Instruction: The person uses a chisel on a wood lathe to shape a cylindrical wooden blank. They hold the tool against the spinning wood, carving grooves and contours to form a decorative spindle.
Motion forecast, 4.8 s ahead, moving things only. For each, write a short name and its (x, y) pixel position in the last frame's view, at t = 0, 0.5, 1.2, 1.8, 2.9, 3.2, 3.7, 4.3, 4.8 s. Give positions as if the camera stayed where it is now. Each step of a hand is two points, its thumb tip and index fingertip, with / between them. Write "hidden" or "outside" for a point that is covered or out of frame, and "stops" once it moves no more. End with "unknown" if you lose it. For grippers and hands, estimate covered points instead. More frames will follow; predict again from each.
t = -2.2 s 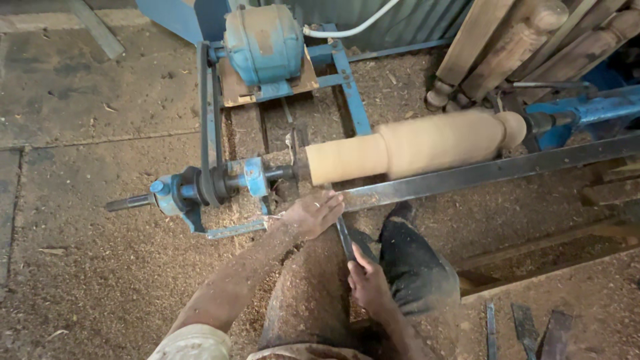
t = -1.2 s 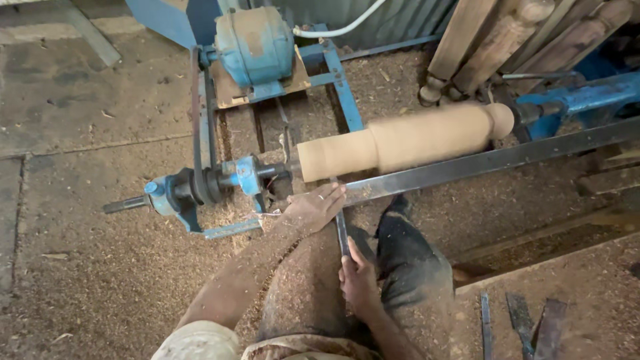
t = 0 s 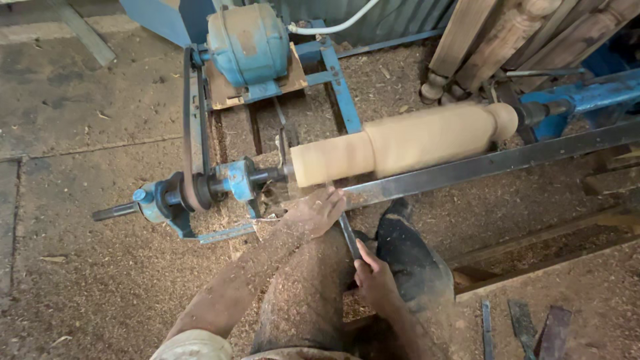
long flat steel chisel: (353, 246) (361, 241) (396, 252) (329, 255) (336, 250) (338, 250) (342, 245) (330, 255) (343, 250)
left hand: (329, 216)/(340, 198) (327, 210)/(337, 196) (255, 261)/(250, 252) (281, 230)/(290, 216) (311, 208)/(317, 200) (310, 206)/(316, 196) (308, 211)/(313, 195) (312, 213)/(321, 199) (318, 203)/(327, 194)
right hand: (356, 264)/(356, 242) (369, 256)/(362, 234) (384, 270)/(388, 250) (331, 275)/(331, 254) (336, 265)/(337, 242) (337, 263)/(337, 239) (341, 255)/(340, 233) (329, 269)/(335, 249) (342, 265)/(345, 244)

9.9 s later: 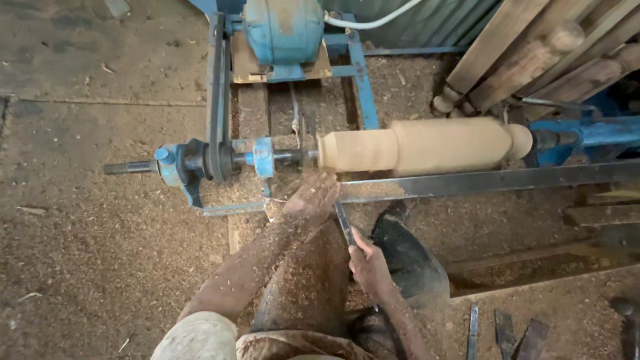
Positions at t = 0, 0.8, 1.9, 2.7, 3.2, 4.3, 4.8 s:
long flat steel chisel: (350, 239) (379, 240) (372, 258) (360, 252) (351, 247) (343, 247) (344, 246)
left hand: (329, 190)/(333, 182) (208, 273)/(220, 271) (233, 276)/(239, 269) outside (329, 283)/(344, 267) (333, 213)/(346, 199) (332, 214)/(345, 198)
right hand: (351, 249)/(349, 228) (377, 266)/(386, 246) (377, 267)/(382, 247) (358, 268)/(355, 250) (356, 272)/(347, 276) (340, 270)/(346, 248) (341, 268)/(346, 246)

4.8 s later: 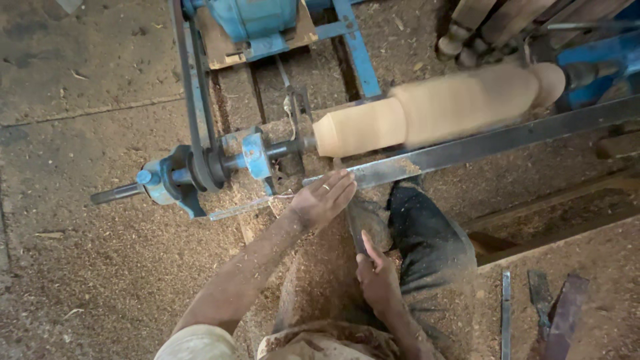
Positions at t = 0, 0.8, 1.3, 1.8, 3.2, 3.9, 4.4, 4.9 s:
long flat steel chisel: (357, 235) (356, 232) (356, 233) (357, 232) (361, 225) (370, 221) (363, 231) (367, 232)
left hand: (339, 203)/(351, 184) (336, 204)/(348, 183) (336, 200)/(350, 182) (332, 200)/(346, 178) (330, 195)/(343, 177) (334, 194)/(341, 174) (348, 235)/(376, 221) (355, 259)/(360, 251)
right hand: (357, 258)/(360, 233) (358, 257)/(360, 232) (359, 254)/(359, 229) (361, 251)/(361, 227) (370, 242)/(368, 218) (378, 233)/(371, 209) (388, 261)/(379, 233) (371, 266)/(369, 261)

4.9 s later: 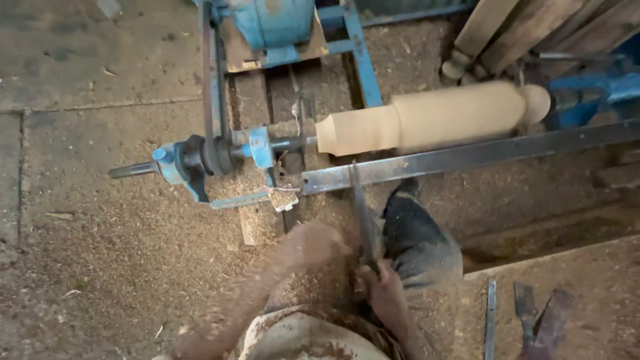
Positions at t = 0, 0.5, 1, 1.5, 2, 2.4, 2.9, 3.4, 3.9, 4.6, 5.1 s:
left hand: (350, 248)/(355, 242) (342, 200)/(354, 188) (345, 196)/(354, 182) (338, 199)/(352, 184) (339, 198)/(351, 184) (337, 198)/(352, 182) (340, 200)/(352, 183) (341, 197)/(353, 181) (336, 195)/(353, 180) (338, 193)/(356, 180) (340, 195)/(360, 182)
right hand: (365, 260)/(364, 256) (361, 258)/(364, 237) (359, 255)/(362, 235) (352, 253)/(358, 232) (360, 257)/(364, 233) (364, 254)/(366, 230) (362, 256)/(364, 231) (361, 252)/(364, 229) (351, 250)/(356, 226) (364, 246)/(366, 223) (367, 248)/(370, 227)

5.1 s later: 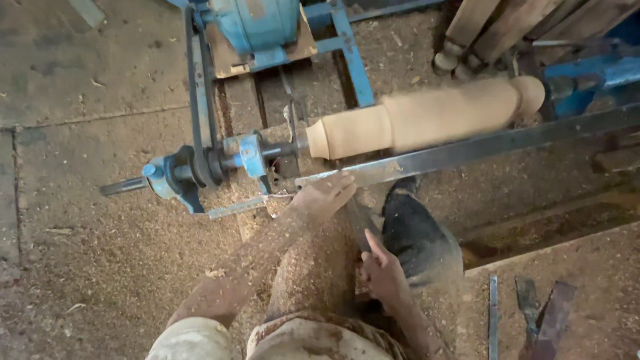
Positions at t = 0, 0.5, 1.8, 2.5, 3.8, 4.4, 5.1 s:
left hand: (332, 201)/(352, 186) (341, 200)/(356, 183) (348, 191)/(346, 175) (344, 191)/(357, 172) stops
right hand: (362, 255)/(364, 232) (366, 254)/(367, 230) (364, 253)/(367, 231) (374, 245)/(372, 225) (350, 247)/(353, 226) (368, 251)/(367, 229) (352, 251)/(357, 230)

